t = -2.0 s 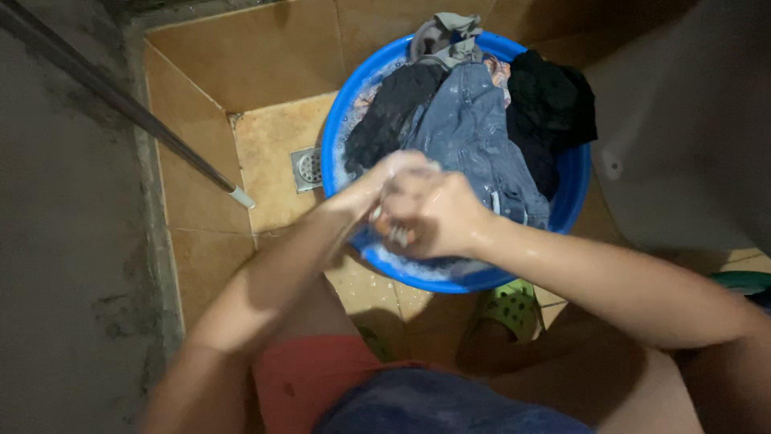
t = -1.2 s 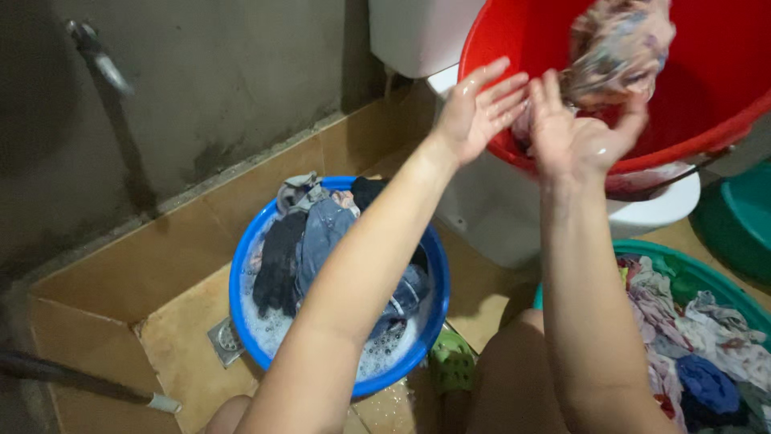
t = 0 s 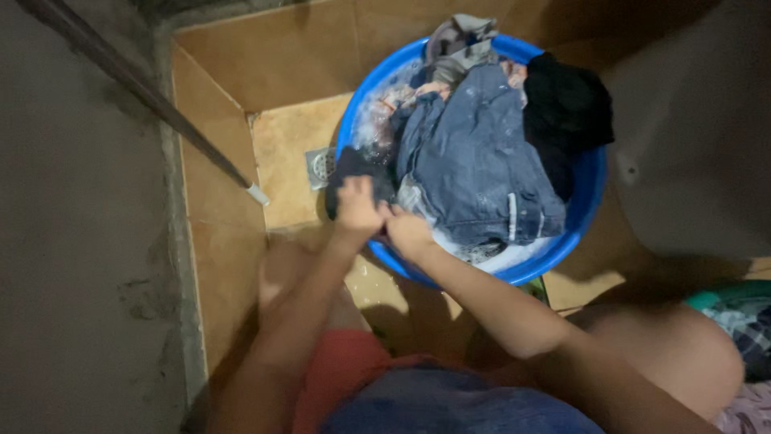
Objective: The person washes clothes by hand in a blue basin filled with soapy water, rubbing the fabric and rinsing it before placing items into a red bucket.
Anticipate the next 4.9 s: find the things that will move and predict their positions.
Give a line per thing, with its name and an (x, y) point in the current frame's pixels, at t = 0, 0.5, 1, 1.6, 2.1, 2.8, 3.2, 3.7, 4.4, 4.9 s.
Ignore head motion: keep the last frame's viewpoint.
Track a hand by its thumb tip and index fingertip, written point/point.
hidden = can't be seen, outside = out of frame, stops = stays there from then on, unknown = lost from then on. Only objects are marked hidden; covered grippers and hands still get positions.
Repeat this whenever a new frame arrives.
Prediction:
dark grey garment: (359, 183) (381, 202) (376, 184) (385, 188) (386, 191) (379, 194) (411, 171) (437, 185) (427, 195) (443, 228)
left hand: (383, 205)/(368, 182) (355, 187)/(352, 187) (382, 180)/(377, 161) (360, 181)/(336, 159) (357, 190)/(320, 160) (384, 220)/(351, 182) (364, 155)/(369, 137) (392, 227)/(382, 182) (418, 144)/(439, 156) (470, 186)/(486, 196)
right hand: (382, 237)/(385, 207) (409, 197)/(404, 193) (389, 219)/(391, 189) (416, 165)/(408, 173) (417, 175)/(429, 166) (377, 195)/(374, 190) (469, 142)/(435, 137) (482, 161)/(450, 161) (445, 199)/(453, 175) (442, 258)/(445, 233)

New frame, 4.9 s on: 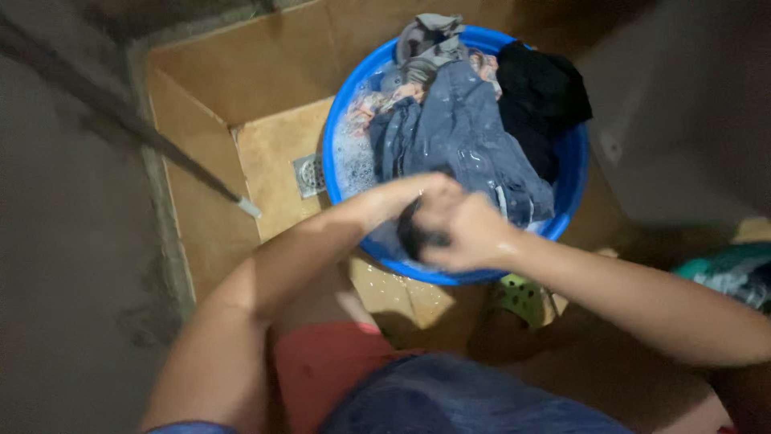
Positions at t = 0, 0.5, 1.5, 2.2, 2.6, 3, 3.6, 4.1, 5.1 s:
dark grey garment: (422, 224) outside hidden hidden hidden hidden hidden hidden hidden
blue shorts with white trim: (464, 139) (464, 139) (412, 132) (358, 168) (370, 179) (363, 162) (374, 185) (367, 180) (471, 132)
left hand: (447, 183)/(463, 192) outside (349, 177)/(353, 156) (392, 196)/(388, 179) (389, 188)/(384, 177) (351, 181)/(350, 168) (374, 185)/(367, 160) (364, 184)/(368, 165) (439, 149)/(429, 142)
right hand: (420, 252)/(422, 228) outside (393, 189)/(396, 159) (386, 229)/(395, 192) (392, 227)/(393, 216) (376, 169)/(374, 133) (383, 209)/(386, 184) (375, 186)/(376, 168) (485, 131)/(431, 139)

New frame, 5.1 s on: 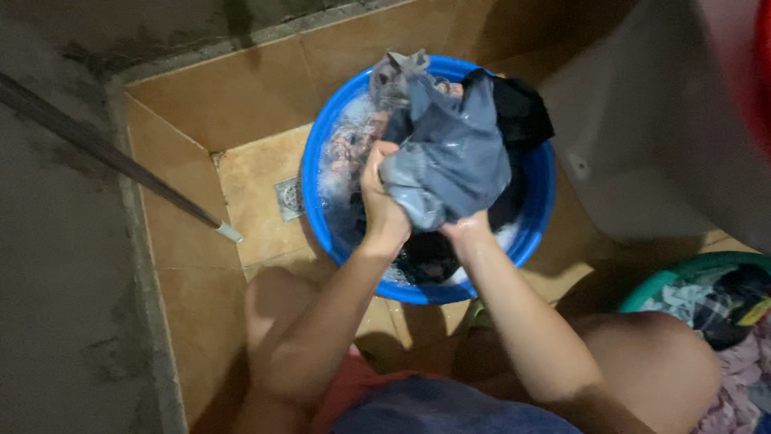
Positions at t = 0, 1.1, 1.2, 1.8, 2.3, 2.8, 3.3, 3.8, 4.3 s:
blue shorts with white trim: (446, 154) (444, 154) (444, 157) (662, 47) outside hidden hidden hidden hidden
light grey garment: (395, 77) (395, 77) (395, 77) (395, 77) (395, 77) (400, 73) (325, 166) (355, 226) (340, 200)
left hand: (417, 171)/(407, 165) (388, 139)/(438, 135) (388, 139)/(441, 136) outside/(595, 2) outside (316, 170)/(327, 166) (314, 182)/(305, 159) (348, 215)/(349, 217) (311, 194)/(318, 186)
right hand: (460, 152)/(409, 161) (475, 130)/(460, 139) (480, 137)/(460, 133) outside/(740, 31) outside (426, 80)/(433, 62) (321, 193)/(326, 190) (346, 231)/(343, 219) (333, 215)/(328, 182)

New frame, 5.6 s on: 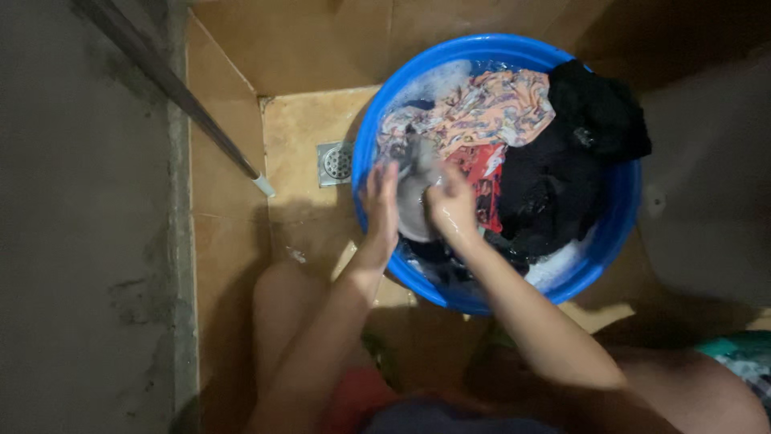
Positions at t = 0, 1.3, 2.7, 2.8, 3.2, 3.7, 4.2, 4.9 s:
light grey garment: (416, 190) outside hidden hidden hidden hidden hidden hidden
black garment with pale green stripes: (476, 259) (476, 259) (446, 224) (435, 224) (440, 193) (467, 198) (484, 193) (514, 184)
left hand: (390, 167)/(382, 159) outside (441, 212)/(431, 185) (430, 224)/(423, 202) (407, 186)/(404, 173) (439, 174)/(420, 150) (423, 222)/(428, 199) (449, 156)/(446, 142)
right hand: (430, 186)/(426, 164) outside (445, 244)/(445, 209) (444, 242)/(442, 214) (469, 174)/(464, 159) (511, 191)/(508, 161) (434, 232)/(431, 211) (628, 182)/(589, 173)

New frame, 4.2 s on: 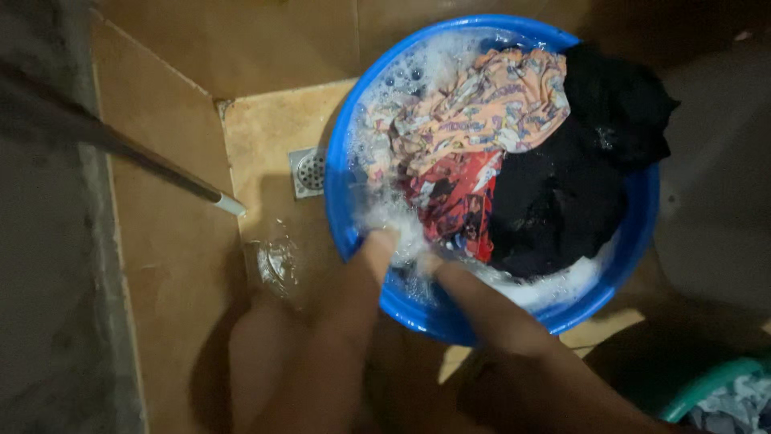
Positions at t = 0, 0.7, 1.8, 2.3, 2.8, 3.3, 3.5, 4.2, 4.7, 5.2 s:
black garment with pale green stripes: (438, 220) (471, 219) (472, 227) (444, 258) (597, 230) outside outside hidden hidden hidden
peach garment with colourful print: (482, 108) (482, 108) (482, 108) (482, 108) (482, 108) (482, 108) (482, 108) (481, 104) (381, 137) (377, 170)
left hand: (391, 230)/(396, 202) (383, 178)/(378, 159) (432, 188)/(450, 172) (445, 196)/(464, 204) (555, 116)/(598, 181) outside (656, 20)/(673, 21) (429, 155)/(426, 149) (373, 198)/(360, 156) (367, 155)/(353, 137)
right hand: (401, 243)/(397, 218) (621, 221)/(566, 202) (519, 198)/(505, 193) (439, 289)/(444, 255) outside/(717, 181) unknown

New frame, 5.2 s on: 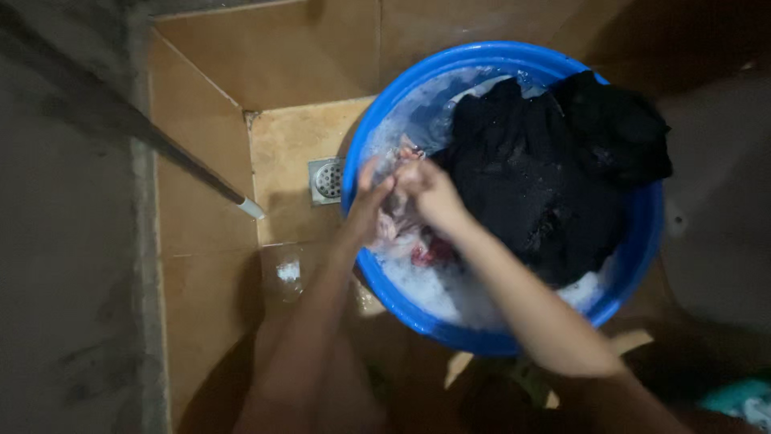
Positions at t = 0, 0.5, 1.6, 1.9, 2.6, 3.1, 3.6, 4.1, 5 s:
peach garment with colourful print: (398, 199) (416, 218) (436, 206) (404, 196) (523, 192) (508, 200) (462, 237) (468, 260) (446, 309)
left hand: (388, 184)/(374, 165) (388, 221)/(383, 202) (422, 184)/(434, 154) (394, 231)/(398, 203) (409, 206)/(379, 166) (470, 146)/(483, 128) (444, 183)/(437, 150) (435, 216)/(440, 184) (482, 247)/(481, 255)
right hand: (403, 181)/(399, 172) (458, 181)/(456, 183) (438, 197)/(429, 174) (403, 232)/(418, 196) (637, 189)/(619, 159) (525, 183)/(470, 176) (523, 227)/(455, 219) (505, 207)/(451, 205) (422, 346)/(432, 333)

